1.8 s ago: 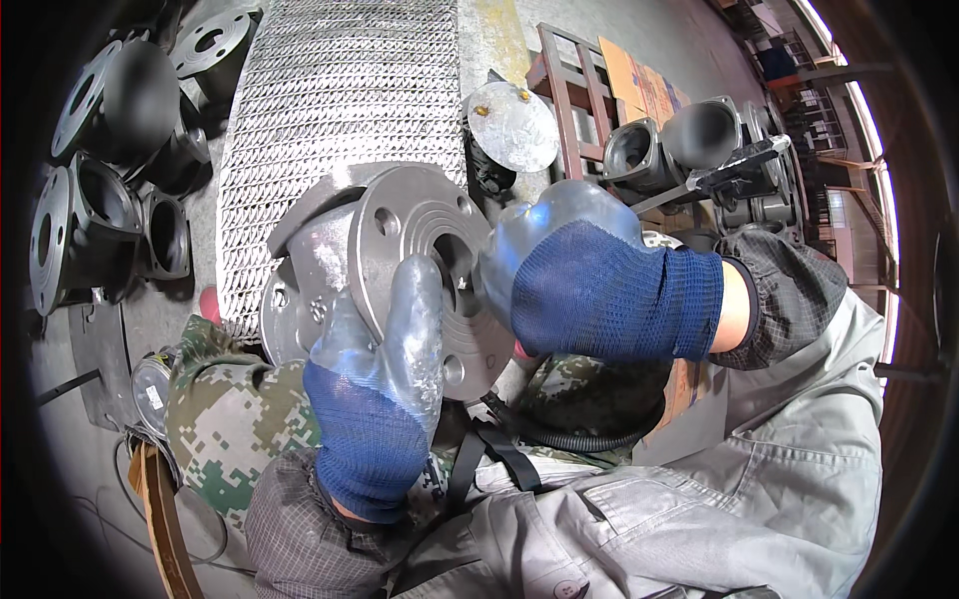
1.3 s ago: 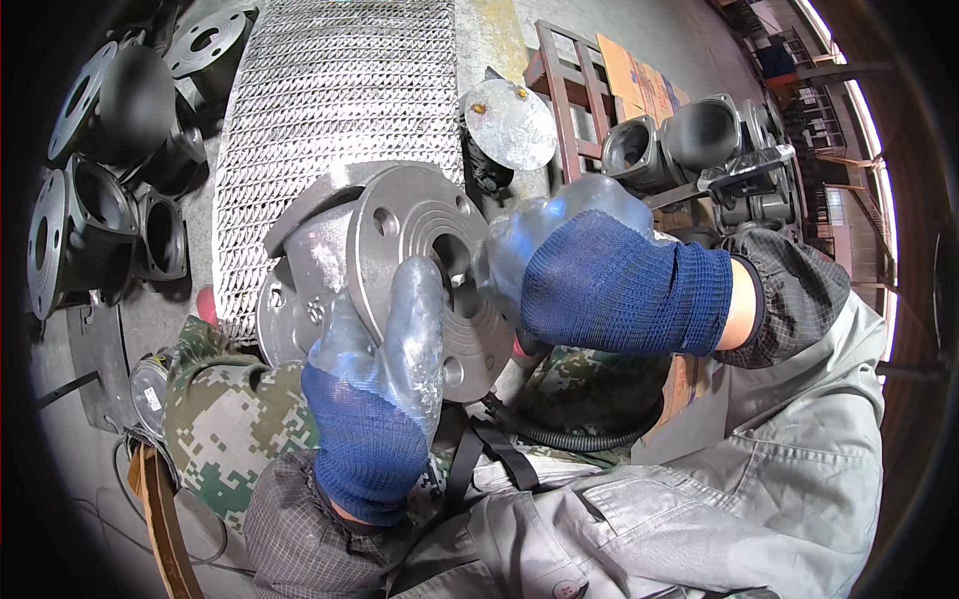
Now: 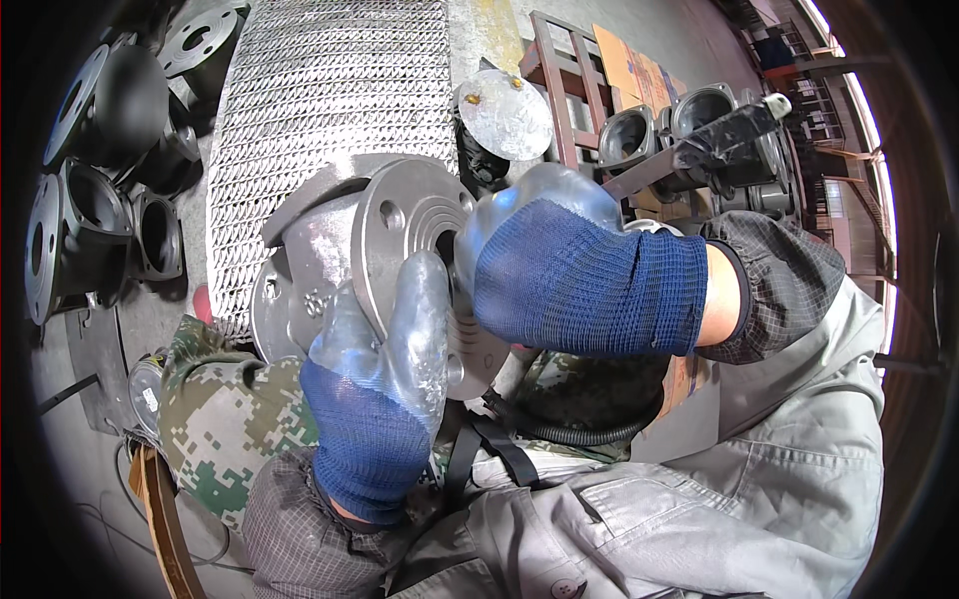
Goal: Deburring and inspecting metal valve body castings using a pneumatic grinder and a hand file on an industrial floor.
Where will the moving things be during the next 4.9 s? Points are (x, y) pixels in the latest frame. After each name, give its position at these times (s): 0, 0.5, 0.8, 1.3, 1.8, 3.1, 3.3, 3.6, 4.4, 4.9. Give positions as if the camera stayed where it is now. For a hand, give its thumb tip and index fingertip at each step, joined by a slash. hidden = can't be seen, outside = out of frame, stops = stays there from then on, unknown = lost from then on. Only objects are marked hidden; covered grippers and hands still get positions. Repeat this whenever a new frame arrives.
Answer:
grey flanged valve body casting: (369, 270) (367, 277) (379, 281) (377, 254) (392, 255) (343, 291) (333, 303) (323, 308) (306, 297) (285, 316)
flat metal file with taped handle: (629, 183) (568, 132) (499, 131) (483, 155) (488, 151) (351, 147) (327, 170) (361, 182) (430, 206) (463, 227)
left hand: (426, 303)/(403, 263) (413, 300)/(401, 255) (431, 310)/(416, 267) (418, 241)/(400, 208) (403, 248)/(381, 206) (363, 328)/(276, 254) (373, 358)/(257, 275) (313, 403)/(213, 328) (277, 368)/(188, 286) (279, 395)/(207, 319)
right hand: (518, 326)/(520, 289) (538, 152)/(513, 137) (474, 143)/(452, 134) (470, 175)/(451, 170) (467, 169)/(442, 173) (332, 180)/(329, 190) (304, 209)/(296, 221) (336, 137)/(305, 179) (429, 224)/(405, 213) (437, 240)/(409, 216)

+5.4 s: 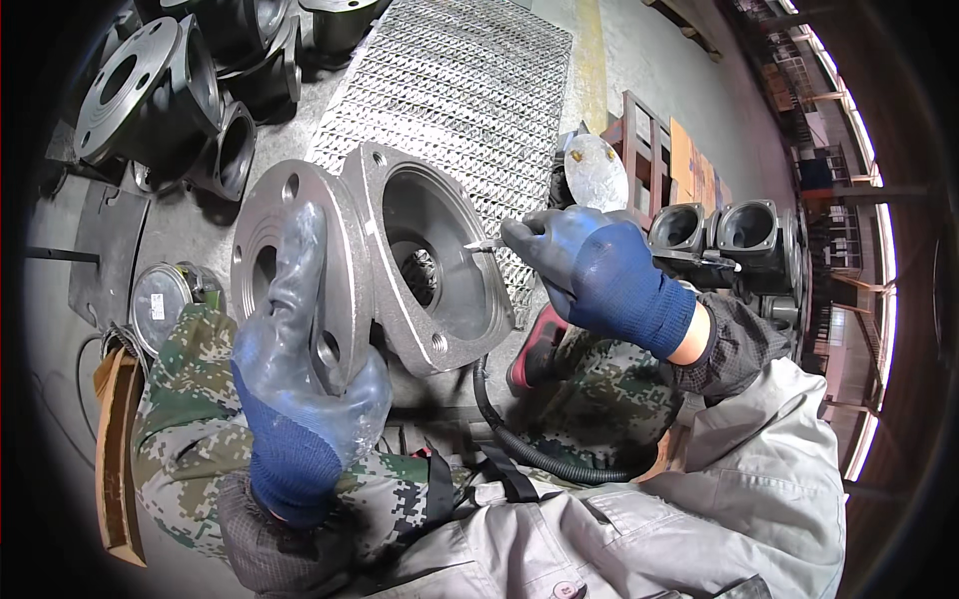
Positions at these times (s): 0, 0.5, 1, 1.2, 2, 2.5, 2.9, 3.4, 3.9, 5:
flat metal file with taped handle: (599, 255) (613, 246) (620, 234) (621, 245) (638, 266) (630, 261) (636, 246) (639, 235) (635, 236) hidden
left hand: (333, 359)/(310, 250) (326, 353)/(323, 235) (348, 347)/(340, 230) (357, 348)/(350, 228) (352, 349)/(343, 227) (365, 350)/(353, 224) (367, 357)/(351, 228) (365, 358)/(353, 223) (359, 359)/(361, 243) (352, 358)/(340, 232)
right hand: (548, 259)/(511, 233) (525, 263)/(530, 259) (550, 260)/(551, 255) (544, 262)/(519, 237) (529, 294)/(532, 274) (545, 287)/(540, 275) (551, 274)/(543, 269) (540, 279)/(530, 274) (549, 263)/(525, 255) (460, 245)/(499, 194)

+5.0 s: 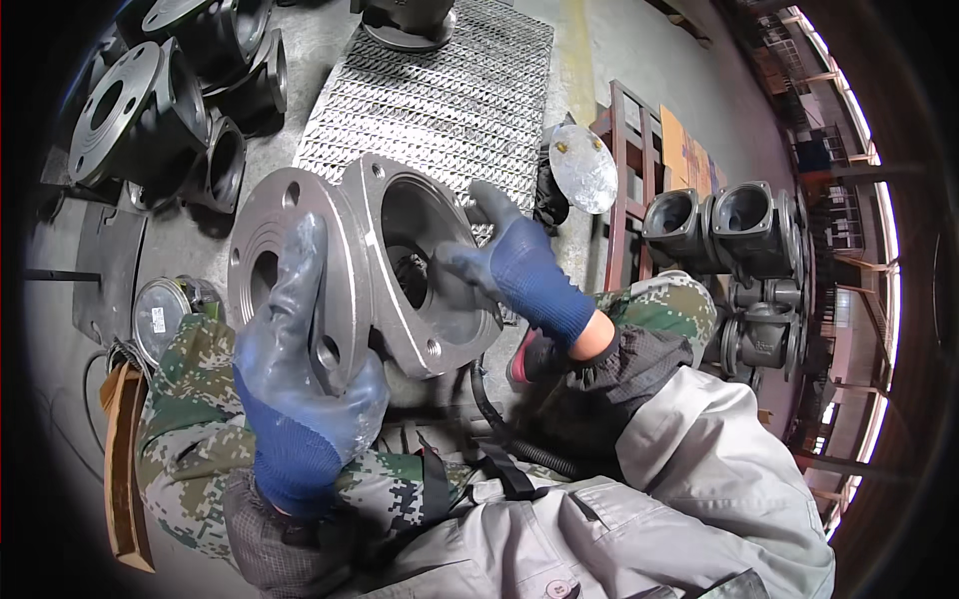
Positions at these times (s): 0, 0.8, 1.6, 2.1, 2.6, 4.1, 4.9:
grey flanged valve body casting: (372, 270) (375, 264) (394, 263) (388, 273) (354, 301) (370, 275) (400, 267)
flat metal file with taped handle: hidden (513, 260) (570, 257) (552, 224) (460, 235) (481, 213) (511, 230)
left hand: (336, 358)/(317, 236) (339, 348)/(314, 226) (360, 339)/(345, 222) (314, 356)/(281, 230) (242, 310)/(229, 271) (236, 304)/(259, 276) (276, 291)/(279, 258)
right hand: (447, 243)/(486, 191) (485, 258)/(439, 222) (530, 259)/(488, 260) (521, 218)/(500, 221) (435, 276)/(408, 233) (461, 210)/(441, 234) (499, 223)/(475, 228)

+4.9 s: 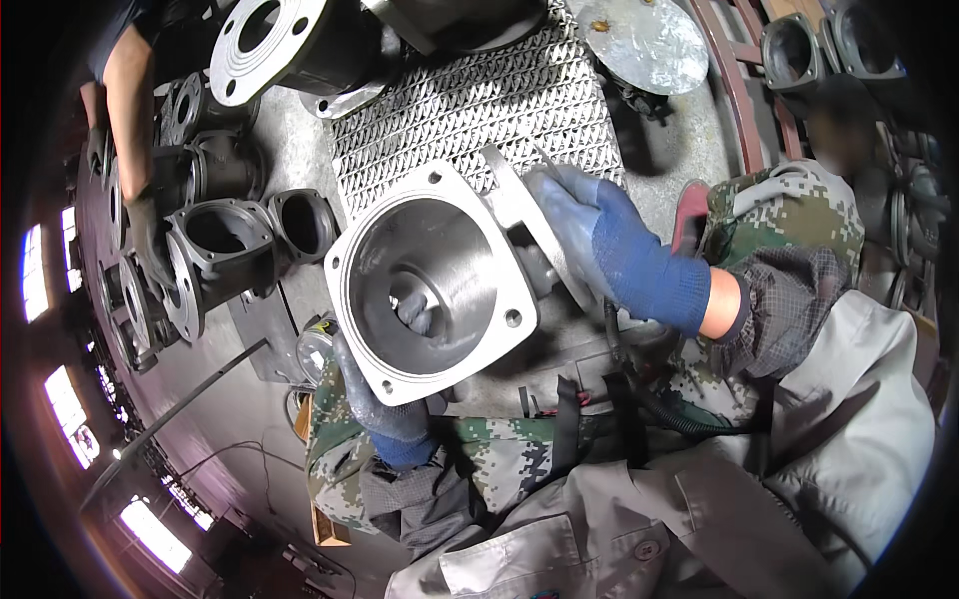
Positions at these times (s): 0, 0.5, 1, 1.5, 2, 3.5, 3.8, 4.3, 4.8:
grey flanged valve body casting: (447, 282) (468, 282) (462, 274) (457, 268) (467, 271) (438, 283) (420, 283) (435, 273) (490, 266)
flat metal file with taped handle: (557, 180) (575, 200) (653, 341) (548, 412) (545, 403) (628, 337) (716, 310) (754, 251) (719, 230)
left hand: (350, 353)/(356, 308) (339, 327)/(363, 270) unknown
right hand: (533, 184)/(517, 195) (569, 219)/(555, 204) (658, 376)/(602, 363) (504, 400)/(483, 357) (488, 386)/(472, 380) (600, 317)/(542, 242) (717, 294)/(655, 226) (766, 239)/(696, 176) (723, 174)/(643, 98)

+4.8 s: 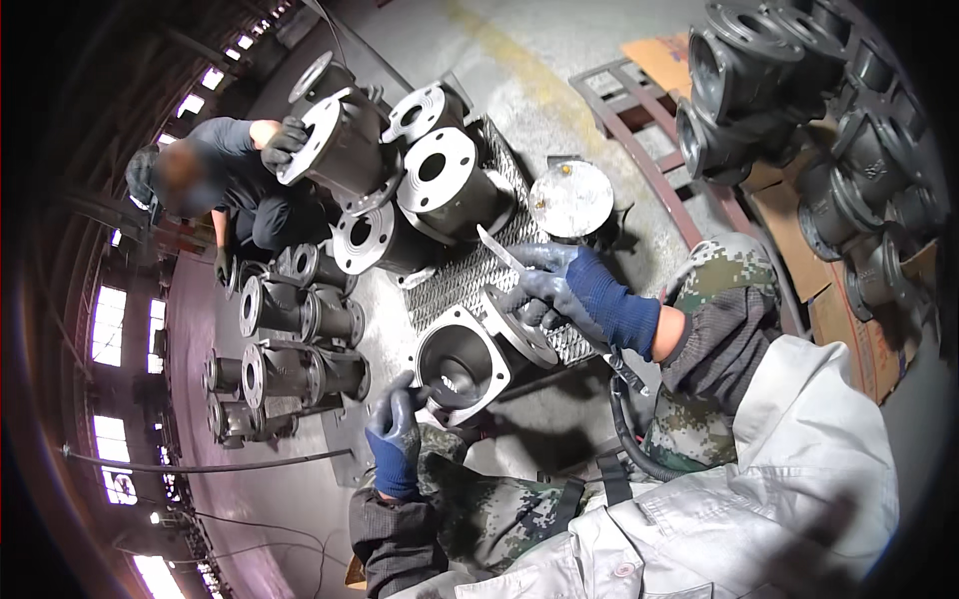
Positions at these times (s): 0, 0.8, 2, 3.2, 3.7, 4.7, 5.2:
grey flanged valve body casting: (472, 356) (475, 365) (480, 360) (472, 351) (473, 344) (448, 365) (449, 366)
flat metal file with taped handle: (554, 304) (572, 322) hidden (527, 307) (524, 305) (519, 300) (521, 290)
left hand: (398, 392)/(408, 376) (392, 399)/(420, 389) (420, 390)/(421, 376) (445, 402)/(396, 360) (444, 392)/(399, 360) (381, 381)/(405, 353) (379, 381)/(408, 357)
right hand: (519, 278)/(504, 259) (536, 298)/(541, 311) (535, 324)/(532, 331) (520, 308)/(524, 319) (544, 316)/(547, 321) (503, 308)/(506, 310) (506, 304)/(509, 309)

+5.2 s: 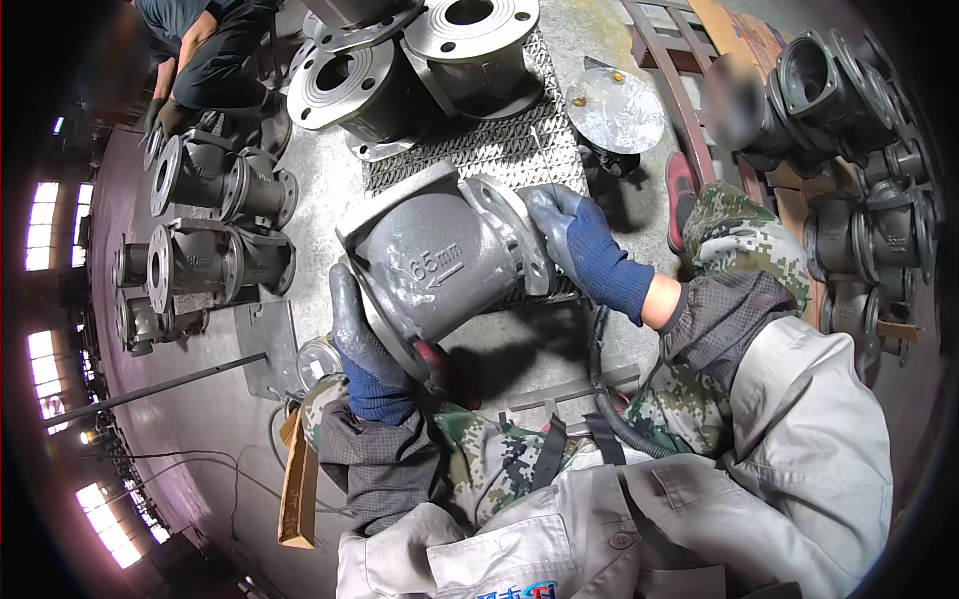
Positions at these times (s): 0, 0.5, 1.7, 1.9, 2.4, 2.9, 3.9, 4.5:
grey flanged valve body casting: (437, 265) (442, 259) (477, 246) (476, 246) (475, 247) (473, 244) (475, 246) (483, 234)
flat metal file with taped handle: (551, 187) (559, 195) (611, 240) (610, 240) (613, 235) (611, 232) (613, 238) (603, 249)
left hand: (334, 274)/(380, 243) (353, 277)/(376, 242) (399, 263)/(394, 259) (400, 277)/(395, 271) (390, 290)/(383, 285) (394, 286)/(387, 288) (393, 290)/(384, 287) (472, 300)/(428, 255)
right hand: (530, 200)/(524, 207) (533, 196)/(522, 206) (582, 225)/(562, 237) (581, 226)/(560, 234) (589, 224)/(567, 236) (587, 222)/(566, 234) (583, 225)/(564, 234) (572, 229)/(558, 242)

